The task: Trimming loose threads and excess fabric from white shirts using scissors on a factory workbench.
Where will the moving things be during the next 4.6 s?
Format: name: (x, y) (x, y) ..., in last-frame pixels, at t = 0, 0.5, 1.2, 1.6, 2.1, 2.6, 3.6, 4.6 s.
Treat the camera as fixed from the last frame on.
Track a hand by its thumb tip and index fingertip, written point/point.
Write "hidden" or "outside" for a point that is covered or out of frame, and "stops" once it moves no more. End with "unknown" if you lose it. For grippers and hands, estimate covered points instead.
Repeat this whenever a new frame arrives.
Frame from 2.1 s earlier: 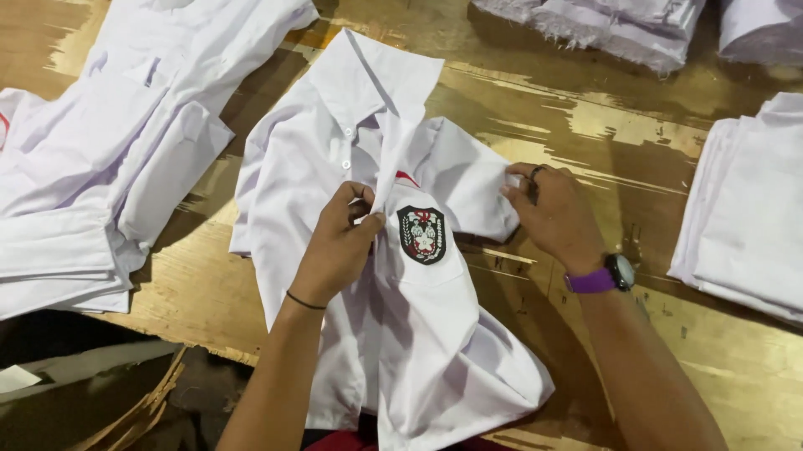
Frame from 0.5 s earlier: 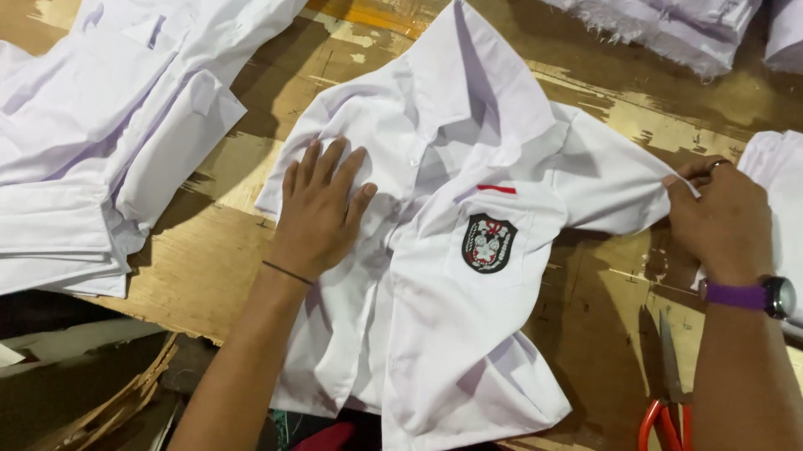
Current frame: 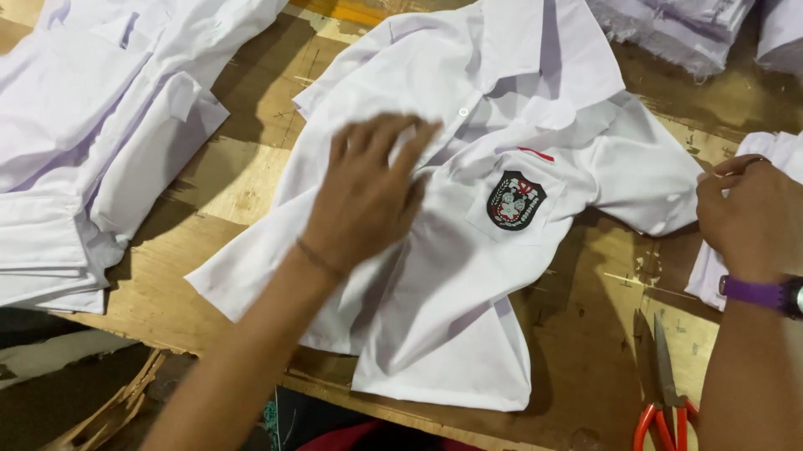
white short-sleeved shirt with black badge: (445, 207) (466, 213) (425, 258) (418, 259) (425, 271) (433, 277) (435, 260) (430, 270)
red-handled scissors: (666, 398) (666, 398) (666, 398) (666, 398) (666, 398) (666, 398) (674, 426) (568, 317)
left hand: (421, 176)/(434, 136) (378, 397)/(386, 393) (269, 405)/(257, 387) (246, 430)/(242, 420) (259, 425)/(273, 397) (265, 399)/(252, 380) (449, 296)/(463, 295) (452, 300)/(452, 286)
right hand: (708, 180)/(714, 187) (733, 165)/(760, 157) (591, 334)/(645, 290) (579, 370)/(579, 357) (579, 365)/(580, 337) (537, 326)/(546, 280) outside/(698, 417) (580, 360)/(582, 303)

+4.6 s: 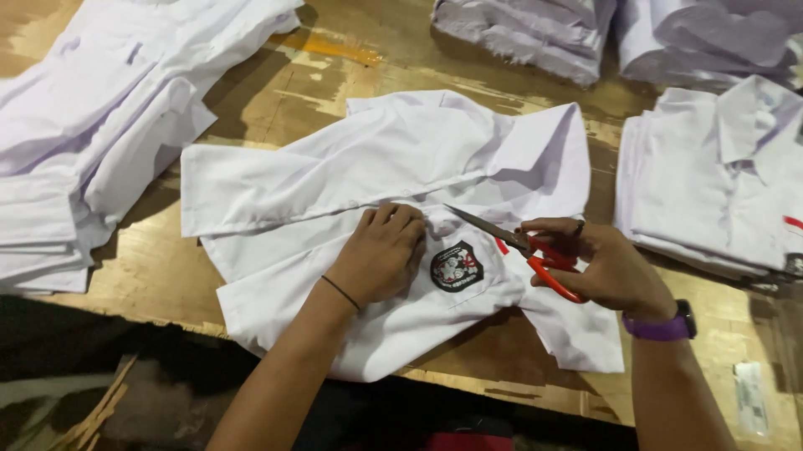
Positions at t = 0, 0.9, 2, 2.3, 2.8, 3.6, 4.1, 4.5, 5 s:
white short-sleeved shirt with black badge: (401, 219) (405, 225) (408, 222) (408, 221) (433, 219) (447, 230) (430, 227) (428, 228) (407, 227)
red-handled scissors: (521, 243) (506, 259) (499, 256) (499, 257) (562, 226) (690, 218) (675, 215) (656, 259) (596, 295)
left hand: (423, 243)/(422, 233) (417, 239)/(420, 241) (417, 240)/(425, 243) (411, 243)/(427, 240) (249, 310)/(251, 313) (509, 284)/(500, 275) (489, 274)/(497, 279) (496, 253)/(491, 263) (476, 286)/(469, 293)
right hand: (537, 278)/(529, 229) (529, 293)/(519, 251) (520, 286)/(505, 244) (519, 284)/(501, 243) (569, 255)/(573, 210) (622, 232)/(664, 180) (624, 219)/(655, 178) (610, 281)/(630, 218) (584, 317)/(583, 267)

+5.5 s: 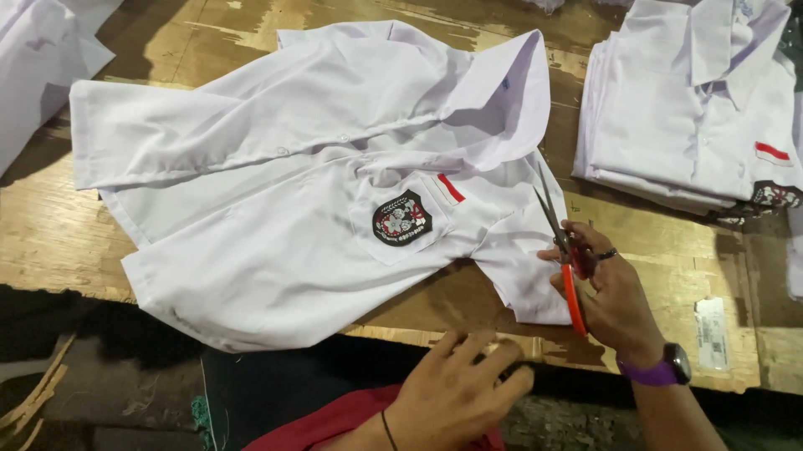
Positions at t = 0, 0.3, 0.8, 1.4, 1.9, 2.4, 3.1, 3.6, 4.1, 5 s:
red-handled scissors: (563, 244) (557, 248) (550, 254) (540, 274) (533, 285) (527, 282) (517, 275) (568, 291) (571, 302) (665, 163)
left hand: (506, 367)/(505, 376) (455, 270)/(457, 249) (443, 279)/(448, 278) (423, 240)/(432, 234) (436, 230)/(432, 231) (428, 228)/(432, 233) (433, 225)/(432, 233) (483, 325)/(482, 321) (373, 338)/(364, 302) (255, 229)/(234, 257)
right hand: (552, 277)/(564, 224) (543, 281)/(560, 228) (535, 287)/(559, 230) (544, 308)/(553, 254) (543, 317)/(553, 267) (531, 308)/(543, 262) (526, 306)/(529, 257) (570, 324)/(584, 276) (554, 336)/(596, 285) (609, 188)/(648, 156)

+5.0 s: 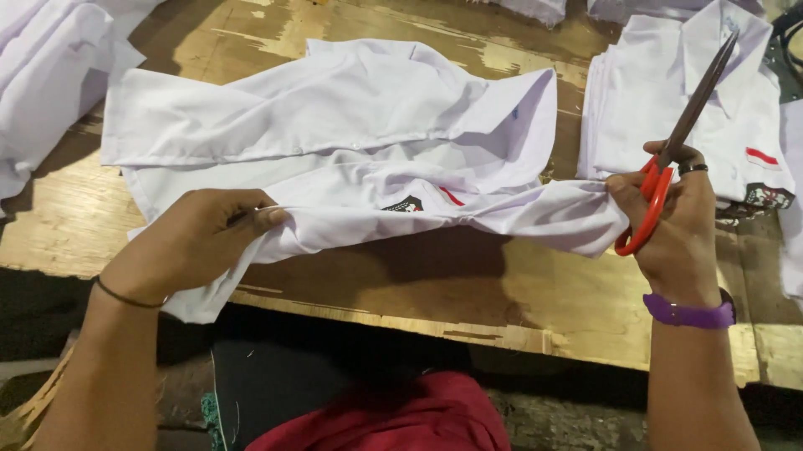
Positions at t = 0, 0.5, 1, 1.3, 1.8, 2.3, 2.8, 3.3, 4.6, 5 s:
white short-sleeved shirt with black badge: (351, 163) (354, 146) (357, 149) (375, 170) (368, 164) (369, 163) (373, 162) (379, 166) stops
red-handled scissors: (665, 157) (605, 85) (567, 116) (561, 130) (608, 159) (487, 206) (489, 205) (494, 203) (515, 174) (516, 172)
left hand: (284, 215)/(263, 242) (142, 212)/(166, 188) (155, 226)/(147, 203) (200, 298)/(138, 234) (417, 207)/(399, 191) (401, 243)/(394, 231) (400, 235)/(398, 231) (392, 233)/(393, 238) (392, 378)/(388, 375) (257, 337)/(230, 337)
right hand: (614, 180)/(649, 151) (583, 97)/(604, 81) (543, 128)/(549, 122) (545, 154)/(565, 114) (606, 160)/(604, 133) (497, 232)/(475, 185) (490, 235)/(476, 188) (500, 234)/(493, 162) (503, 207)/(518, 149) (504, 205)/(519, 149)

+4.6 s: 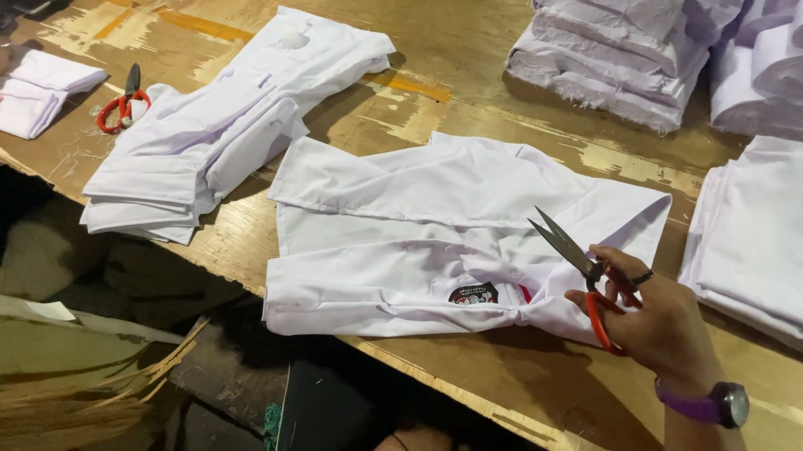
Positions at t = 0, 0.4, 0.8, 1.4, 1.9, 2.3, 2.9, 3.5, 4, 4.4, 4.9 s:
white short-sleeved shirt with black badge: (462, 241) (462, 241) (462, 241) (462, 241) (462, 241) (462, 241) (472, 238) (476, 238) stops
red-handled scissors: (592, 273) (593, 272) (593, 271) (611, 269) (612, 288) (568, 302) (548, 285) (538, 288) stops
left hand: outside/(431, 447) (323, 365)/(302, 359) (336, 412)/(297, 381) (361, 434)/(321, 374) (361, 420)/(334, 369) (309, 383)/(294, 356) (344, 309)/(330, 267) (349, 304)/(341, 270) stops
right hand: (575, 303)/(598, 249) (576, 302)/(599, 250) (573, 301)/(594, 249) (580, 294)/(608, 243) (581, 302)/(606, 261) (547, 324)/(563, 267) (534, 319)/(545, 263) stops

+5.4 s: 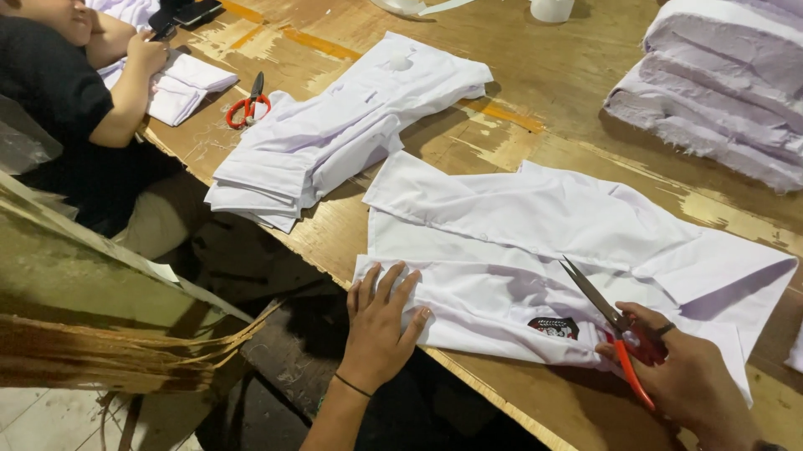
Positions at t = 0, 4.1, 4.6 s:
white short-sleeved shirt with black badge: (561, 266) (554, 276) (544, 271)
red-handled scissors: (619, 326) (660, 328) (590, 328)
left hand: (425, 312)/(418, 276) (435, 347)/(451, 317) (421, 320)/(425, 291)
right hand: (606, 355)/(620, 309) (650, 335)/(648, 314) (592, 306)/(591, 325)

